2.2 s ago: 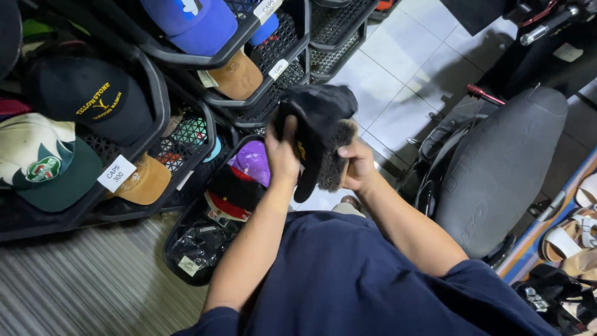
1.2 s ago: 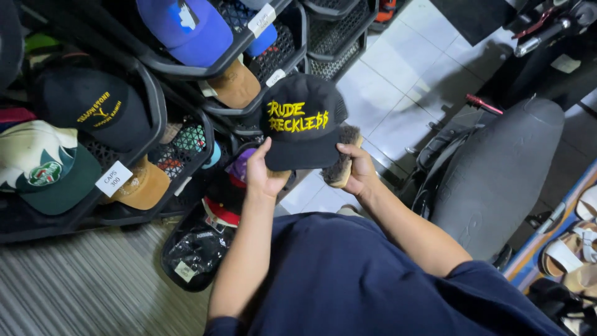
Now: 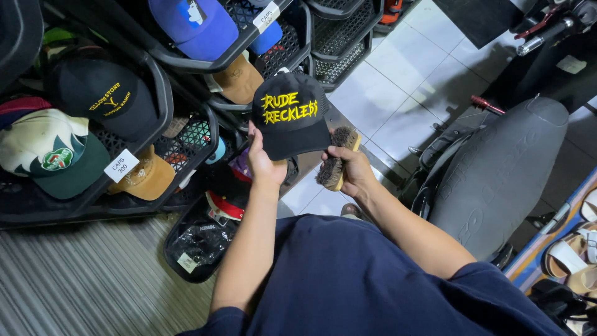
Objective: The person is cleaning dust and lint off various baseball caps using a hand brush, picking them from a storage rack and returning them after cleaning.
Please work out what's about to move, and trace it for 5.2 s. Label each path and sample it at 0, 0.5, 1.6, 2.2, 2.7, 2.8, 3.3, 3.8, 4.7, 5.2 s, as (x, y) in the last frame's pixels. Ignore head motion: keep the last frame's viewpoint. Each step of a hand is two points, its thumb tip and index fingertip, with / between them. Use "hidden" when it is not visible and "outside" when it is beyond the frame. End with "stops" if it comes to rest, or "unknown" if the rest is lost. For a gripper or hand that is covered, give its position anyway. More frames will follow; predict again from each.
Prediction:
black cap with yellow Rude Reckless lettering: (291, 114) (279, 123) (283, 148) (272, 144) (270, 140) (268, 140) (280, 141) (281, 145) (283, 139) (315, 139)
wooden hand brush: (339, 159) (328, 166) (326, 167) (325, 173) (313, 177) (312, 176) (318, 175) (318, 178) (342, 165) (356, 165)
left hand: (257, 129)/(249, 118) (240, 138)/(253, 126) (248, 147)/(242, 131) (218, 134)/(206, 137) (245, 158)/(244, 155) (245, 158)/(244, 156) (245, 172)/(249, 172) (254, 175)/(257, 175) (251, 147)/(271, 138) (312, 162)/(298, 166)
right hand: (327, 145)/(328, 148) (317, 153)/(316, 155) (314, 174)/(322, 159) (311, 179)/(319, 167) (296, 174)/(306, 167) (295, 173)/(304, 167) (305, 168)/(314, 163) (306, 171)/(315, 165) (330, 161)/(333, 151) (342, 158)/(341, 161)

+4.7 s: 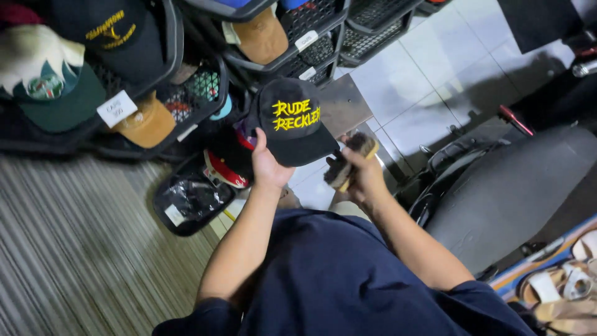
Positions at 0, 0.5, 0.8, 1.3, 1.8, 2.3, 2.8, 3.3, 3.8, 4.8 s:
black cap with yellow Rude Reckless lettering: (295, 120) (327, 123) (308, 124) (249, 134) (210, 109) (208, 91) (232, 108) (327, 117) (327, 126) (324, 116)
wooden hand brush: (351, 161) (364, 160) (362, 163) (356, 166) (343, 172) (341, 181) (332, 172) (345, 136) (338, 113) (353, 114)
left hand: (258, 122)/(282, 116) (319, 147)/(303, 147) (305, 150)/(287, 153) (249, 156)/(240, 159) (213, 133)/(207, 139) (197, 114)/(203, 117) (235, 138)/(228, 139) (321, 155)/(313, 154) (304, 157)/(302, 159) (327, 103)/(306, 110)
right hand: (339, 154)/(344, 143) (352, 150)/(349, 152) (351, 153)/(348, 154) (342, 153)/(343, 155) (333, 159)/(336, 162) (332, 166)/(337, 170) (322, 161)/(328, 160) (338, 145)/(341, 139) (342, 124)/(341, 117) (347, 118)/(354, 110)

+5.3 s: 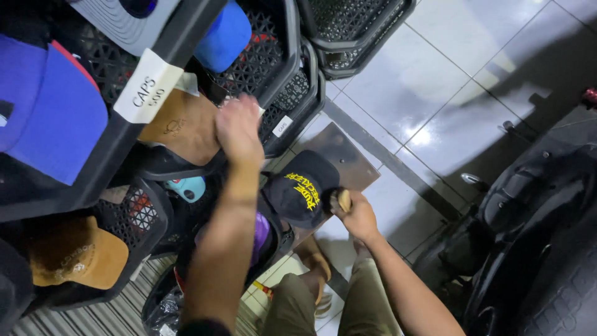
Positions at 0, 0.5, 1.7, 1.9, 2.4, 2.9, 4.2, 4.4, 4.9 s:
wooden hand brush: (341, 202) (356, 217) outside outside outside outside outside outside outside
blue Divine mesh cap: (224, 37) (227, 44) outside outside outside outside outside outside outside
left hand: (233, 103)/(237, 105) (205, 60)/(216, 62) outside/(198, 330) outside outside outside outside outside outside
right hand: (331, 211)/(341, 198) (343, 225)/(355, 211) outside outside outside/(335, 316) outside outside outside outside

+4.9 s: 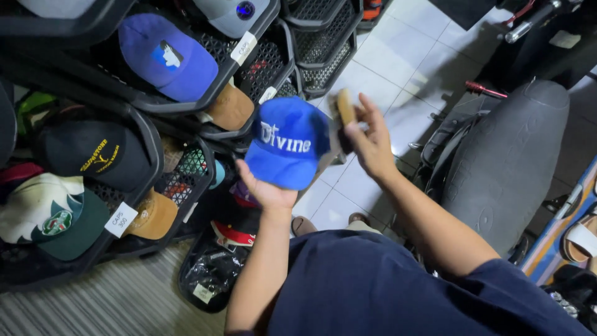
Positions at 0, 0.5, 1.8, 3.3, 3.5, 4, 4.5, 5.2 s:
wooden hand brush: (344, 117) (311, 201) (360, 145) (327, 128) (315, 129) (313, 122) (320, 136) (326, 111)
blue Divine mesh cap: (286, 141) (274, 132) (278, 155) (293, 167) (296, 156) (291, 165) (263, 167) (301, 164)
left hand: (236, 162)/(261, 140) (251, 159)/(286, 160) (235, 143)/(257, 119) (248, 167)/(283, 143) (289, 162)/(291, 138) (303, 185)/(299, 171) (296, 181)/(292, 170) (260, 174)/(279, 153)
right hand: (349, 129)/(358, 101) (327, 214)/(296, 178) (362, 160)/(358, 140) (330, 138)/(329, 118) (324, 148)/(320, 125) (317, 146)/(312, 128) (319, 147)/(316, 133) (328, 126)/(327, 108)

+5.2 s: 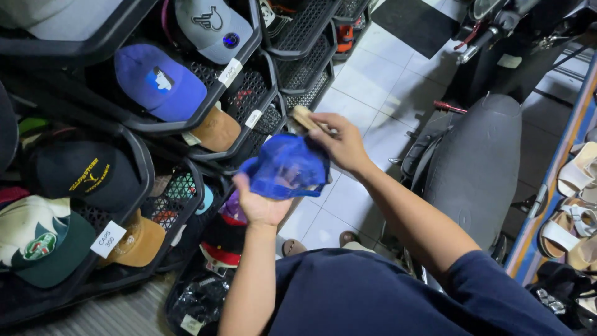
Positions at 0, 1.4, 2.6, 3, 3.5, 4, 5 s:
wooden hand brush: (308, 120) (324, 125) (334, 119) (338, 118) (316, 128) (337, 88) (385, 102)
blue Divine mesh cap: (287, 166) (290, 154) (304, 157) (305, 143) (286, 138) (309, 106) (336, 76)
left hand: (249, 176)/(267, 157) (315, 174)/(306, 139) (333, 167)/(325, 132) (302, 162)/(299, 124) (265, 150)/(282, 122) (293, 117)/(303, 93) (319, 75)/(316, 67)
right hand: (311, 133)/(309, 118) (328, 143)/(326, 126) (342, 139)/(337, 120) (337, 129)/(338, 117) (316, 145)/(319, 128) (338, 106)/(339, 89) (390, 101)/(372, 90)

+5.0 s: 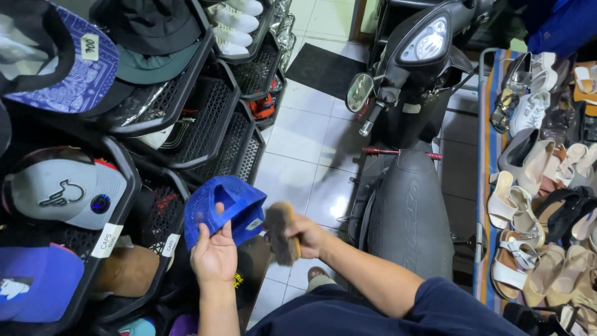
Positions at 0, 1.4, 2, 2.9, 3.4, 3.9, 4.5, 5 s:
wooden hand brush: (283, 232) (265, 221) (269, 234) (261, 236) (256, 242) (264, 236) (249, 252) (245, 255)
blue Divine mesh cap: (225, 211) (239, 208) (244, 212) (239, 209) (233, 218) (240, 235) (225, 226) (218, 221)
left hand: (201, 223)/(201, 206) (231, 221)/(230, 204) (240, 228)/(244, 206) (226, 233)/(227, 237) (210, 233)/(213, 235) (204, 243)/(206, 247) (216, 237)/(216, 233) (214, 239)/(214, 233)
right hand: (286, 232)/(267, 219) (265, 228)/(248, 212) (250, 209)/(257, 224) (239, 214)/(237, 232) (233, 215)/(231, 237) (246, 207)/(250, 223) (234, 221)/(225, 238) (228, 224)/(221, 242)

